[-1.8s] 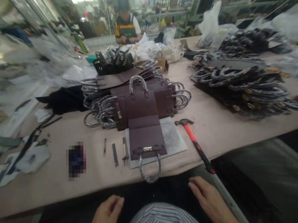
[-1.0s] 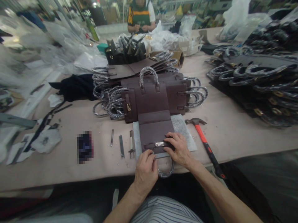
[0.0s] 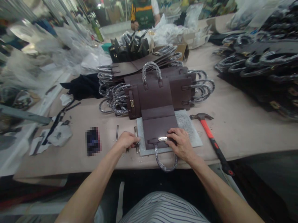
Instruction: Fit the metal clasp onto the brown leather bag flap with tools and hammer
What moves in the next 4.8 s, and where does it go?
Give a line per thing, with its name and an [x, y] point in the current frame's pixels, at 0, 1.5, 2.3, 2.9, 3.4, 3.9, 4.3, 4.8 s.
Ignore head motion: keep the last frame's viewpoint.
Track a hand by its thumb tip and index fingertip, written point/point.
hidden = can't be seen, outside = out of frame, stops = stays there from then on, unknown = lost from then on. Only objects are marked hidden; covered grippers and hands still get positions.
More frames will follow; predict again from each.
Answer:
two-pronged metal punch with crossbar: [136, 138] [133, 138] [133, 139] [134, 143] [135, 144] [136, 145] [138, 148] [139, 148]
left hand: [142, 139]/[137, 141] [141, 138]/[140, 137] [141, 138]/[140, 137] [143, 143]/[142, 141] [145, 143]/[144, 141] [145, 144]/[144, 141] [146, 145]/[147, 144] [147, 145]/[148, 144]
right hand: [167, 141]/[166, 137] [158, 149]/[153, 145] [156, 151]/[149, 149] [155, 152]/[150, 150] [155, 152]/[150, 149] [155, 152]/[150, 150] [155, 152]/[150, 150] [184, 135]/[181, 132]

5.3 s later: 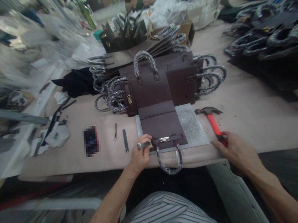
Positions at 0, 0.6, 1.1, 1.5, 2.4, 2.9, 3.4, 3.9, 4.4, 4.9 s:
red and black claw hammer: [220, 137] [225, 137] [223, 165] [223, 148] [224, 134] stops
two-pronged metal punch with crossbar: [144, 145] [147, 143] [150, 139] [150, 139] [146, 144] [153, 134] [157, 134] stops
left hand: [149, 144]/[151, 143] [150, 145]/[151, 142] [150, 144]/[154, 140] [150, 144]/[154, 140] [150, 144]/[150, 141] [161, 137]/[161, 135] [166, 136]/[166, 135] stops
right hand: [215, 138]/[221, 135] [215, 130]/[216, 137] [208, 182]/[213, 185] unknown

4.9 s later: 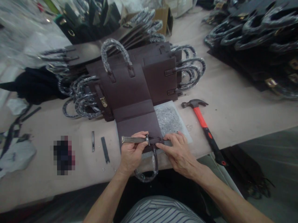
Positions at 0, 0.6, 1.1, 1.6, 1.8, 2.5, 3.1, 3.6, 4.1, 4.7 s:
two-pronged metal punch with crossbar: [135, 140] [134, 140] [134, 139] [134, 139] [133, 137] [145, 144] [147, 148] [150, 145] [152, 145] [154, 142]
left hand: [146, 140]/[146, 139] [146, 140]/[146, 138] [145, 140]/[146, 139] [146, 140]/[146, 139] [145, 139]/[146, 137] [154, 142]/[155, 141] [155, 144]/[157, 144] [156, 142]/[158, 141] stops
right hand: [170, 151]/[156, 145] [171, 153]/[156, 146] [172, 153]/[156, 146] [171, 153]/[156, 146] [171, 153]/[156, 145] [173, 155]/[157, 145] [174, 157]/[158, 146] [185, 140]/[178, 132] [202, 126]/[204, 120] [195, 125]/[199, 126]

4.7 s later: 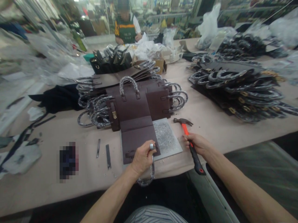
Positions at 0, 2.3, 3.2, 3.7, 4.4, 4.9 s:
red and black claw hammer: [190, 142] [198, 141] stops
two-pronged metal punch with crossbar: [152, 146] [155, 154] [99, 146] [98, 153] stops
left hand: [153, 149]/[156, 148] [165, 151]/[166, 148] [113, 152]/[113, 150] [129, 158]/[134, 156] [123, 161]/[131, 161] [121, 160]/[129, 155]
right hand: [183, 137]/[185, 137] [162, 154]/[161, 143] [154, 151]/[151, 146] [152, 152]/[150, 152] [155, 157]/[155, 157] [152, 155]/[148, 154]

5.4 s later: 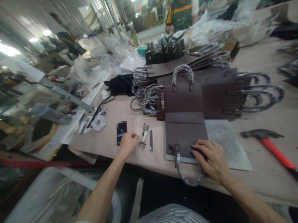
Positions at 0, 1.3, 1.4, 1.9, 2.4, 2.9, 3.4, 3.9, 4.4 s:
flat dark notched metal tool: [151, 141] [156, 140] [158, 140] [176, 138] [177, 143] [173, 138] [173, 138] [172, 136] [177, 140]
left hand: [137, 136]/[137, 137] [160, 142]/[155, 143] [162, 142]/[156, 142] [182, 143]/[178, 138] [181, 146]/[179, 144] [178, 142]/[172, 138] [180, 140]/[171, 137] [178, 139]/[172, 134] [182, 143]/[179, 141]

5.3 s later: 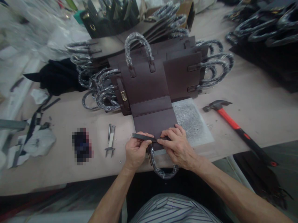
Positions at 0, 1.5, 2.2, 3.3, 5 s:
flat dark notched metal tool: [144, 138] [149, 138] [149, 138] [151, 141] hidden
left hand: [150, 139]/[147, 137] [152, 140]/[152, 138] [154, 140]/[155, 140] [155, 142]/[157, 141] [165, 139]/[162, 135]
right hand: [166, 145]/[157, 143] [168, 147]/[161, 145] [168, 151]/[159, 148] [171, 153]/[164, 146] [220, 142]/[217, 135]

